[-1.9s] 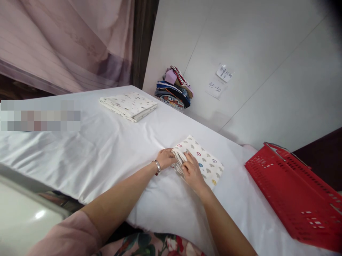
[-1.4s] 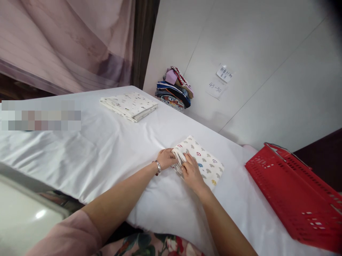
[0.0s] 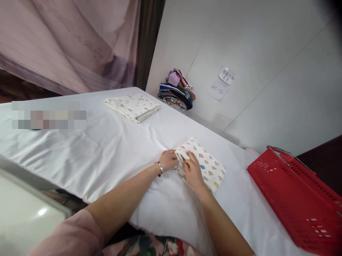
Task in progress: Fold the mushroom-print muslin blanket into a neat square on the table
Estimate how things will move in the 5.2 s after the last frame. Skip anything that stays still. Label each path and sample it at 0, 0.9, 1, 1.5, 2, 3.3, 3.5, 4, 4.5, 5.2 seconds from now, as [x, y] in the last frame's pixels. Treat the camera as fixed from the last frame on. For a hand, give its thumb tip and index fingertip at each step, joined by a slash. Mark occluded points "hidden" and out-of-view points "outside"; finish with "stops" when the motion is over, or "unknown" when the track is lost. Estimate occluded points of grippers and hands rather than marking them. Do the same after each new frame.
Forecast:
left hand: [178, 161]/[177, 165] [178, 161]/[177, 164] [178, 161]/[177, 165] [178, 161]/[177, 164] [181, 160]/[175, 164] [178, 161]/[177, 164] [178, 158]/[179, 158] stops
right hand: [186, 163]/[183, 165] [184, 165]/[181, 167] [184, 165]/[181, 167] [184, 165]/[180, 166] [183, 166]/[179, 164] [182, 155]/[178, 155] stops

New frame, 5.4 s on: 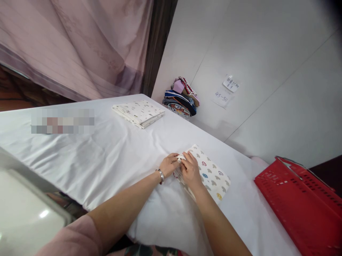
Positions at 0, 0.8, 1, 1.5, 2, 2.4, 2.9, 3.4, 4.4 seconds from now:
left hand: [178, 162]/[181, 166] [175, 161]/[178, 159] [174, 161]/[176, 159] [175, 161]/[176, 160] [175, 162]/[183, 159] [177, 161]/[182, 161] [178, 162]/[182, 161] [177, 161]/[182, 161] [173, 161]/[179, 163]
right hand: [184, 164]/[179, 161] [182, 162]/[177, 161] [182, 167]/[177, 162] [197, 188]/[194, 187] [196, 185]/[196, 188] [198, 184]/[195, 187] [198, 186]/[196, 188] [199, 186]/[197, 185] [198, 189]/[192, 186]

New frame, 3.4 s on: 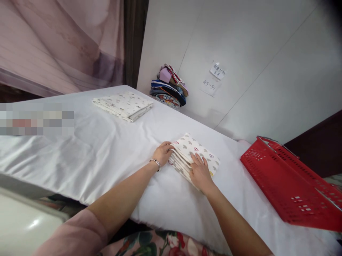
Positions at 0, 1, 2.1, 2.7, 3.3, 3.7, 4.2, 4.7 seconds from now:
left hand: [171, 150]/[175, 149] [167, 151]/[172, 151] [171, 159]/[177, 158] stops
right hand: [193, 169]/[190, 169] [191, 172]/[186, 170] [199, 177]/[197, 177] [200, 179]/[196, 181] [201, 183]/[196, 178] [202, 184]/[197, 177] stops

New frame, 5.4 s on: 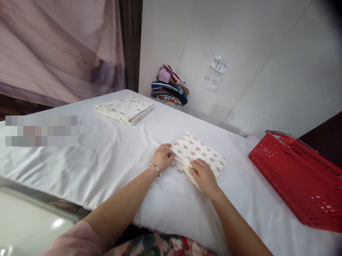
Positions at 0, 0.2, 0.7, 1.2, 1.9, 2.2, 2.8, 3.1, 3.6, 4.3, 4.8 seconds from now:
left hand: [173, 155]/[172, 158] [173, 155]/[172, 155] [172, 155]/[178, 151] [171, 154]/[178, 150] [169, 154]/[176, 154] stops
right hand: [192, 168]/[189, 165] [193, 167]/[189, 165] [194, 166]/[190, 167] [201, 167]/[193, 160] [205, 177]/[195, 169] [212, 185]/[201, 171] [209, 175]/[204, 175] [207, 180]/[203, 179] [210, 183]/[203, 183] [207, 180]/[203, 176] [209, 181]/[205, 181]

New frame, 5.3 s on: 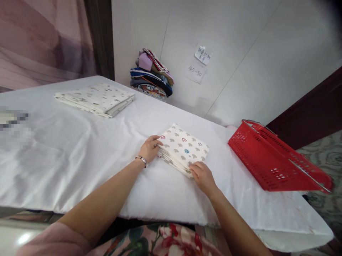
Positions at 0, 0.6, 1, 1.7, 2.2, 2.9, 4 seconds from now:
left hand: [157, 147]/[162, 146] [156, 148]/[161, 145] [161, 152]/[166, 148] [168, 156]/[170, 147] [162, 152]/[168, 151] [160, 153]/[167, 148] [153, 146]/[156, 142]
right hand: [192, 169]/[188, 169] [184, 165]/[180, 163] [184, 165]/[181, 163] [189, 162]/[182, 156] [186, 167]/[179, 161] [181, 172]/[175, 160] [170, 166]/[169, 153]

